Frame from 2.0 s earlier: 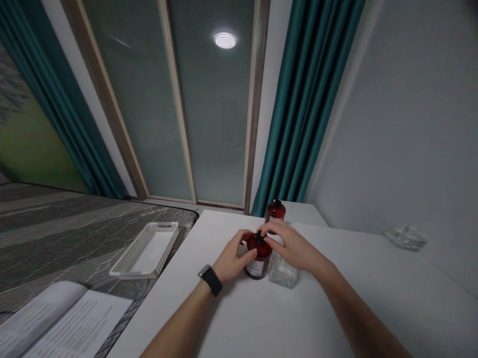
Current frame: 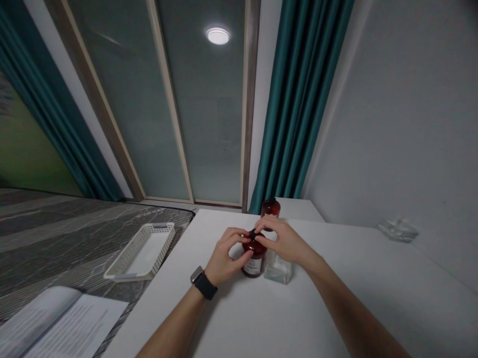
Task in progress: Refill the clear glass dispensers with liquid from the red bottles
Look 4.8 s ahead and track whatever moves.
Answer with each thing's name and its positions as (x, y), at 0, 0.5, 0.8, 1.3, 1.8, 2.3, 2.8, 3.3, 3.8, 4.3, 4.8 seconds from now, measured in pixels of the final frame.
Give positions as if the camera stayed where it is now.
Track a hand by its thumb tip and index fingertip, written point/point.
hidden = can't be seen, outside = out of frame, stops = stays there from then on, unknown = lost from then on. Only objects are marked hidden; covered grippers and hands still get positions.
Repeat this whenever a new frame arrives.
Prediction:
left hand: (250, 250)/(251, 245) (250, 250)/(251, 245) (250, 250)/(251, 245) (249, 250)/(251, 245) (249, 250)/(251, 245) (250, 250)/(249, 245) (249, 249)/(248, 244) (250, 249)/(247, 243) (250, 251)/(246, 244) (252, 250)/(246, 243) (251, 249)/(249, 233)
right hand: (258, 236)/(257, 237) (262, 233)/(256, 228) (262, 231)/(254, 227) (262, 232)/(252, 227) (261, 235)/(249, 227) (261, 237)/(247, 234) (260, 236)/(246, 226) (257, 238)/(246, 227) (257, 239)/(250, 237) (257, 238)/(253, 238) (256, 238)/(249, 230)

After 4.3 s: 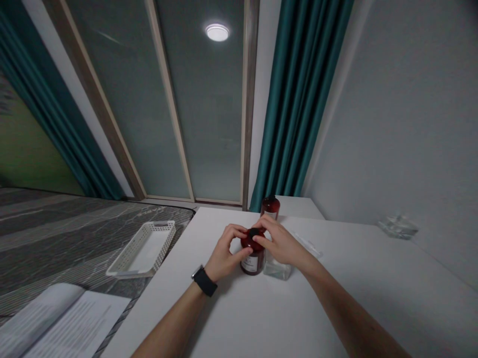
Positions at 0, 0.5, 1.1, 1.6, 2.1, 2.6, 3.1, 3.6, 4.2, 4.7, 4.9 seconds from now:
red bottle with white label: (252, 255) (251, 252) (246, 242) (248, 226) (249, 220) stops
black bottle cap: (253, 233) (251, 231) (248, 222) (249, 208) (249, 204) stops
translucent pump head with tube: (313, 250) (313, 250) (313, 250) (313, 250) (313, 250) (313, 250) (319, 248) (321, 250) (331, 249) (324, 254) (319, 253)
left hand: (251, 248)/(246, 241) (250, 247)/(248, 230) (245, 235)/(244, 224) (247, 219)/(245, 210) (249, 214)/(245, 205) (246, 218)/(247, 213) (272, 268)/(272, 240) (270, 267)/(271, 243) (272, 270)/(272, 245) stops
right hand: (256, 235)/(252, 235) (255, 236)/(249, 228) (281, 230)/(278, 226) (307, 243)/(302, 238) (315, 240)/(310, 235) (317, 239)/(311, 236) (308, 248)/(310, 239) (309, 249)/(309, 244) (314, 245)/(316, 235) (308, 256)/(312, 239) (303, 255)/(308, 239)

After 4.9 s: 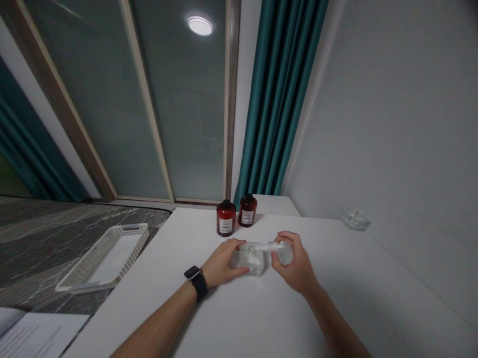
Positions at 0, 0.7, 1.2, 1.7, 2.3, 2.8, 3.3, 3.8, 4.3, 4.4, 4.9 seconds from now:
translucent pump head with tube: (279, 249) (256, 242) stops
right hand: (274, 252)/(278, 235) (257, 249)/(256, 230) (256, 252)/(256, 230) (256, 253)/(261, 228) (256, 252)/(261, 229) (258, 254)/(259, 231) (258, 254)/(260, 230) (258, 255)/(259, 232) (254, 252)/(255, 231) stops

